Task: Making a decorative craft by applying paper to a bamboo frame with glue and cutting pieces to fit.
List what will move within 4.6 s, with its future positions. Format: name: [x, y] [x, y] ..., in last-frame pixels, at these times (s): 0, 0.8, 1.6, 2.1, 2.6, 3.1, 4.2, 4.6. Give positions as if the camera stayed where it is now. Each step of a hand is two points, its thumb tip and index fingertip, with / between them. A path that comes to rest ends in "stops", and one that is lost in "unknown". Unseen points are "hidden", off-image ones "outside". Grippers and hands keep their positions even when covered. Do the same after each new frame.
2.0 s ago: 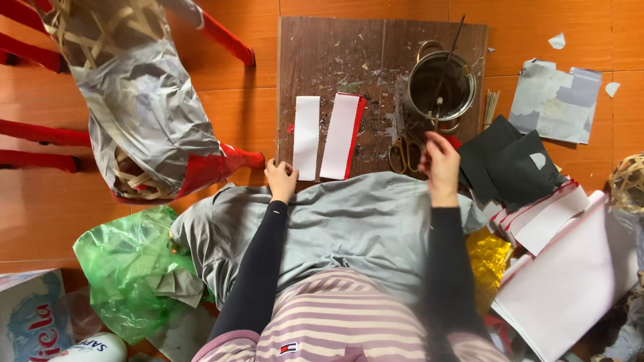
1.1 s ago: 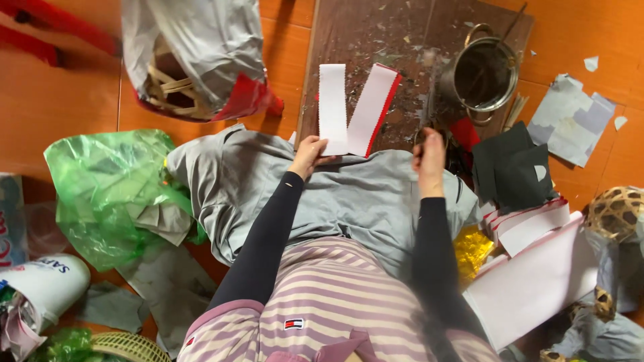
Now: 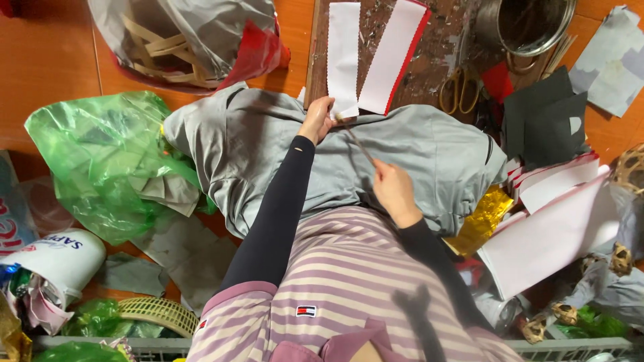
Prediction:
wooden glue brush: [357, 144] [365, 34] [511, 55] [511, 55] [511, 55] [511, 55] hidden hidden
red and white paper strip: [343, 58] [338, 62] [357, 129] [136, 112] [116, 67] [155, 60] [124, 60] [161, 84]
left hand: [333, 97]/[341, 96] [326, 119]/[324, 91] [328, 138]/[330, 131] [60, 110]/[84, 99] outside/[59, 6] [58, 5]/outside outside [123, 101]/[128, 94]
right hand: [378, 169]/[375, 159] [385, 79]/[377, 54] [363, 100]/[362, 80] [266, 76]/[258, 70] [228, 9]/outside [248, 8]/outside outside [318, 70]/[312, 64]

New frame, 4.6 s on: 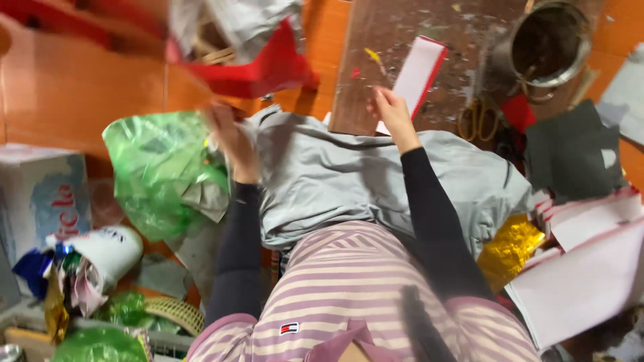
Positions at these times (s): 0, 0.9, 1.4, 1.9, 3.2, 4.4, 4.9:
wooden glue brush: hidden [535, 88] [498, 84] [395, 72] [390, 76] [564, 80] [564, 80]
red and white paper strip: [415, 75] [417, 94] [391, 95] [386, 94] [379, 95] [342, 105] [257, 29]
left hand: [219, 106]/[223, 102] [396, 125]/[384, 114] [389, 127]/[385, 117] [386, 124]/[385, 120] [372, 125]/[375, 127] [286, 125]/[283, 121] [147, 16]/[173, 44]
right hand: [376, 92]/[370, 88] [525, 128]/[538, 119] [500, 107]/[488, 100] [419, 102]/[411, 87] [405, 110]/[400, 92] [391, 92]/[389, 83] [336, 29]/[332, 42]

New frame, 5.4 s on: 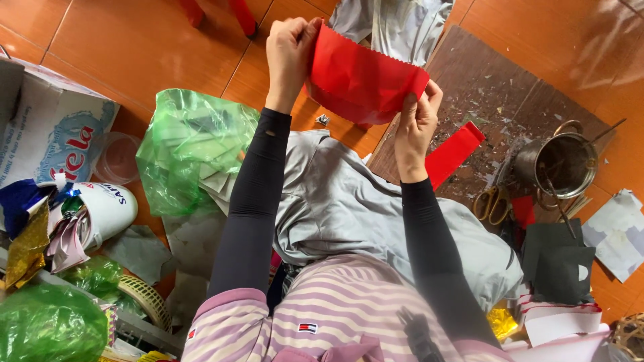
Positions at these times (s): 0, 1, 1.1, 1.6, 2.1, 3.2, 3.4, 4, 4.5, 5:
wooden glue brush: [560, 206] [560, 206] [560, 206] [560, 206] [560, 206] [560, 206] [560, 206] [560, 206] [564, 194] [436, 177]
red and white paper strip: [364, 72] [361, 70] [360, 69] [362, 75] [377, 103] stops
red and white paper strip: hidden hidden hidden hidden hidden hidden hidden [460, 180] [429, 170] [416, 174]
stack of red and white paper strips: [451, 154] [451, 154] [451, 154] [451, 154] [451, 154] [451, 168] [455, 170] [452, 181] [444, 174] [444, 174]
left hand: [320, 20]/[305, 38] [315, 24]/[316, 37] [301, 20]/[306, 20] [306, 54]/[320, 30] [269, 56]/[295, 39] [413, 200]/[423, 193] [414, 197]/[429, 188] [438, 197]/[440, 184] [416, 186]/[417, 187] [404, 190]/[408, 190]
right hand: [411, 93]/[402, 83] [418, 79]/[403, 61] [426, 82]/[419, 58] [401, 98]/[420, 63] [414, 124]/[431, 100] [441, 189]/[450, 193] [437, 189]/[439, 185] [556, 208]/[540, 190] [569, 235]/[579, 227] [456, 207]/[453, 196]

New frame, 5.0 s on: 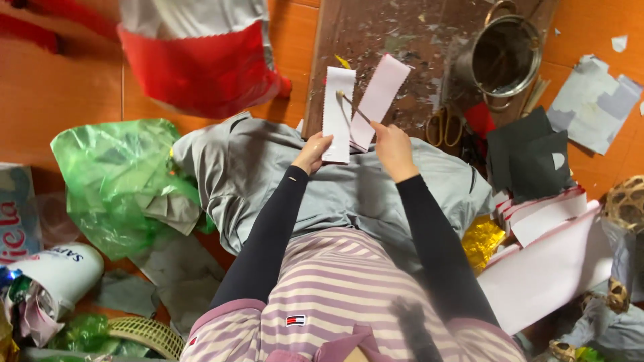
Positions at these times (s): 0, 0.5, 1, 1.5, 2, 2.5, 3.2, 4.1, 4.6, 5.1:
wooden glue brush: [356, 109] [352, 158] [363, 147] [349, 92] [460, 81] [459, 86] [455, 100] [455, 100] [455, 100] hidden
red and white paper strip: [337, 114] [334, 112] [333, 110] [327, 108] [326, 110] [337, 122] [164, 3] [196, 16] [199, 19] [189, 22]
left hand: [332, 134]/[337, 133] [326, 141]/[335, 140] [325, 136]/[335, 136] [319, 133]/[324, 132] [314, 143]/[321, 136] [312, 133]/[312, 123] [57, 24]/outside [123, 33]/outside [114, 41]/[117, 0] [118, 45]/[128, 11]
right hand: [377, 132]/[370, 122] [372, 182]/[365, 173] [381, 181]/[375, 166] [363, 123]/[356, 106] [484, 101]/[473, 93] [351, 118]/[347, 96] [259, 2]/[255, 35] [258, 28]/[260, 34] [266, 28]/outside [247, 36]/outside

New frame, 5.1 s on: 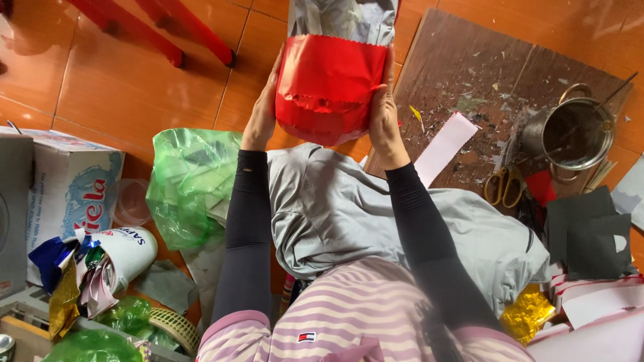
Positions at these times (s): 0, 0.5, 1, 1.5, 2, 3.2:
wooden glue brush: hidden hidden hidden [596, 177] [599, 178] [425, 202]
red and white paper strip: [332, 69] [330, 68] [297, 67] stops
red and white paper strip: [445, 148] [445, 148] [445, 148] [462, 165] [446, 155] [409, 163]
left hand: [274, 77]/[284, 54] [272, 76]/[284, 62] [335, 148]/[332, 140] [413, 185]/[404, 170] [405, 181]/[402, 173] [389, 186]/[396, 187]
right hand: [383, 89]/[392, 52] [376, 88]/[390, 51] [398, 151]/[395, 149] [550, 178]/[568, 175] [547, 200]/[558, 193] [438, 231]/[433, 221]

